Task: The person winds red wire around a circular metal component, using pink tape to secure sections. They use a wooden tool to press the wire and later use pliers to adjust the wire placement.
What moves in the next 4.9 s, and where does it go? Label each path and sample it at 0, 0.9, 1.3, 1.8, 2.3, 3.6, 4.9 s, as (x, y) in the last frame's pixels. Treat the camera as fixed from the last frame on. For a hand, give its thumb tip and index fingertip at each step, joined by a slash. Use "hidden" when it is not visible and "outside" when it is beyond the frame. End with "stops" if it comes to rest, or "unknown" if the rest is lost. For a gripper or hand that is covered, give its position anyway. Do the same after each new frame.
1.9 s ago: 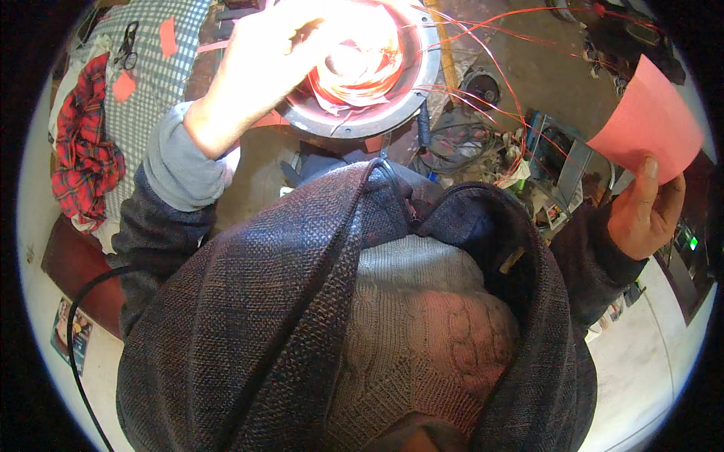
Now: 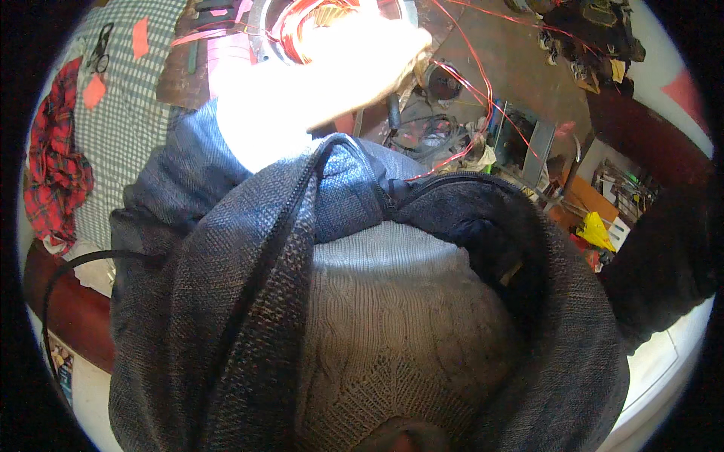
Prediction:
pink insulation paper piece: hidden hidden hidden (346, 42) (369, 43) (369, 45) (376, 61)
bunch of red copper lead wires: (469, 88) (389, 86) stops
left hand: (394, 64)/(405, 47) (316, 97)/(337, 43) (289, 71)/(319, 45) (288, 66)/(314, 44) (285, 71)/(313, 46) (354, 36)/(375, 26) (346, 68)/(357, 59)

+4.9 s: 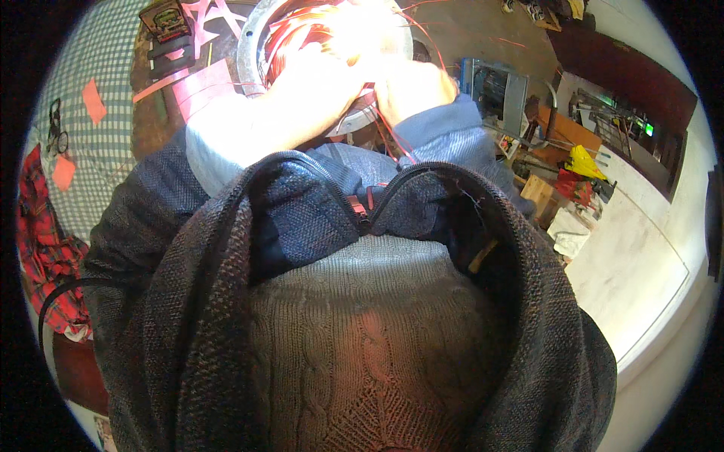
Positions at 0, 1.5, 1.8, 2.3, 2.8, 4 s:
pink insulation paper piece: (369, 79) (364, 72) (354, 77) (373, 51) stops
left hand: (341, 92)/(348, 79) (337, 108)/(339, 93) (334, 114)/(334, 98) (337, 159)/(346, 138) (337, 117)/(333, 105) (357, 105)/(349, 89)
right hand: (383, 83)/(386, 85) (380, 74)/(368, 62) (369, 76)/(361, 67) (385, 96)/(372, 78) (386, 102)/(370, 85) (382, 72)/(393, 56)

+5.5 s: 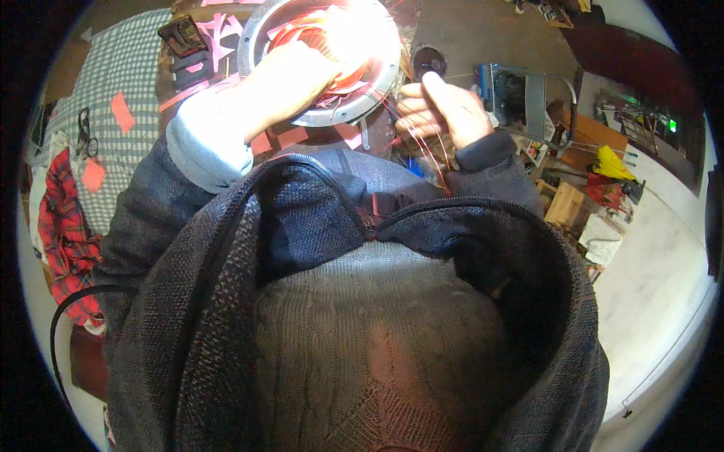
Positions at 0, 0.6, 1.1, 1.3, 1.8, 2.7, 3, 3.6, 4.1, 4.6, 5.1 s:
long curved wooden tool: outside outside outside outside outside outside (386, 29) (379, 21) (566, 79) (574, 110) (574, 104)
bunch of red copper lead wires: (421, 141) (422, 128) (422, 128) (422, 128) (420, 152) (364, 63) (336, 26) (290, 139) (459, 141) (482, 117) (512, 88)
left hand: (322, 77)/(322, 68) (323, 77)/(330, 61) (341, 75)/(349, 57) (332, 81)/(331, 71) (320, 99)/(332, 68) (403, 10)/(405, 9) outside (202, 166)/(242, 124) (302, 140)/(275, 108) (385, 135)/(363, 112) (391, 71)/(419, 37)
right hand: (423, 77)/(404, 92) (364, 67)/(357, 55) (340, 58)/(341, 44) (413, 76)/(413, 65) (443, 180)/(410, 162) (453, 97)/(449, 96) (399, 82)/(402, 77) (392, 69)/(402, 59) (518, 100)/(526, 78) (614, 122)/(622, 99) (582, 87)/(581, 77)

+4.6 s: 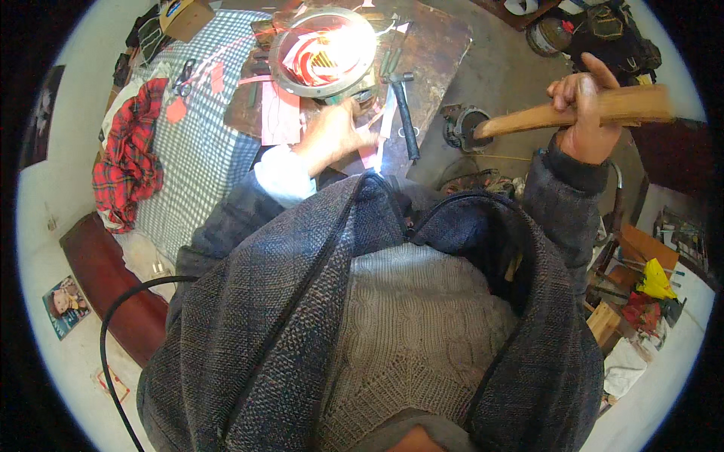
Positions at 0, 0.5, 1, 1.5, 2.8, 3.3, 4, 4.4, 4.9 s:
long curved wooden tool: (560, 113) (541, 90) (504, 3) (380, 11) (413, 24) (350, 7) (379, 1) (319, 33) outside
bunch of red copper lead wires: (446, 114) (461, 74) (456, 93) (368, 135) (386, 91) stops
left hand: (368, 132)/(356, 111) (375, 75)/(390, 44) (366, 59)/(374, 51) (334, 79)/(350, 62) (358, 97)/(357, 59) (356, 96)/(345, 77) (311, 39)/(316, 18) (336, 33)/(336, 10) (334, 41)/(324, 17)
right hand: (577, 81)/(584, 56) (528, 54)/(534, 51) outside outside (378, 21)/(387, 8) (331, 10)/(337, 1) outside (278, 23)/(281, 5) (308, 8)/outside

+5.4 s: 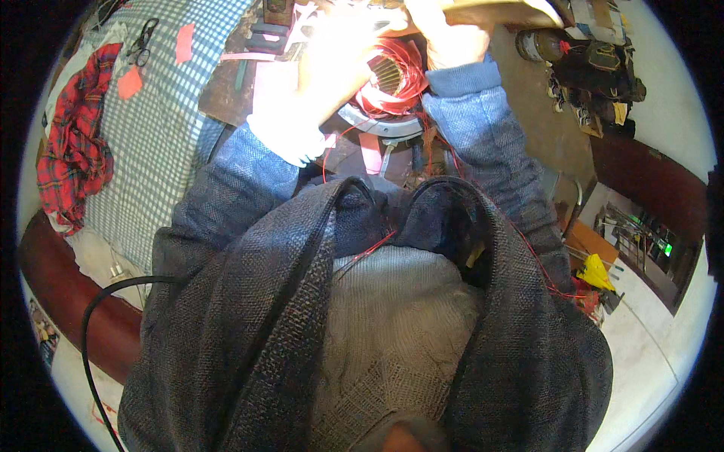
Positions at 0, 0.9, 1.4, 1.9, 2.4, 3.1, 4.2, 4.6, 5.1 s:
long curved wooden tool: (464, 14) (382, 4) (386, 5) (537, 30) (415, 14) (474, 28) (352, 46) (567, 158) (544, 214)
left hand: (374, 64)/(369, 36) (372, 68)/(351, 39) (372, 63)/(355, 39) (367, 63)/(357, 24) (372, 59)/(360, 23) (383, 60)/(365, 31) (353, 119)/(353, 125) (339, 79)/(333, 43) (428, 127)/(453, 104)
right hand: (403, 11)/outside outside outside (504, 2)/outside outside (427, 1)/outside (444, 45)/(433, 38) (660, 201)/(646, 189) (644, 269)/(628, 257)

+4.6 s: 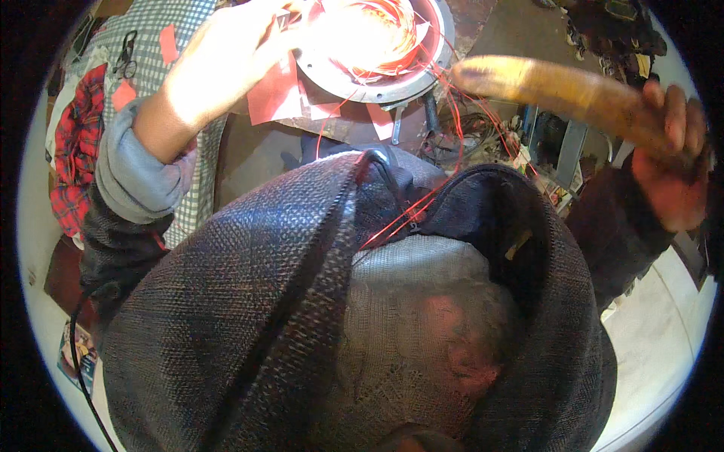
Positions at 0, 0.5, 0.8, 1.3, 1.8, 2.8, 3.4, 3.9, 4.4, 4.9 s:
long curved wooden tool: (588, 97) (567, 169) (535, 121) (502, 71) (566, 115) (545, 133) (540, 122) (533, 120) (508, 91) outside
left hand: (293, 41)/(283, 6) (402, 71)/(432, 40) (362, 45)/(399, 29) (361, 55)/(387, 52) (393, 57)/(407, 58) (366, 63)/(386, 76) (355, 40)/(392, 50) (324, 55)/(346, 42) (340, 33)/(371, 32) (318, 25)/(338, 27)
right hand: (703, 160)/(687, 142) (688, 250)/(671, 231) (658, 200)/(643, 176) (628, 92)/(604, 30) (703, 200)/(680, 185) (672, 217)/(665, 207) (666, 204)/(659, 197) (664, 183)/(655, 179) (657, 168)/(650, 140) outside

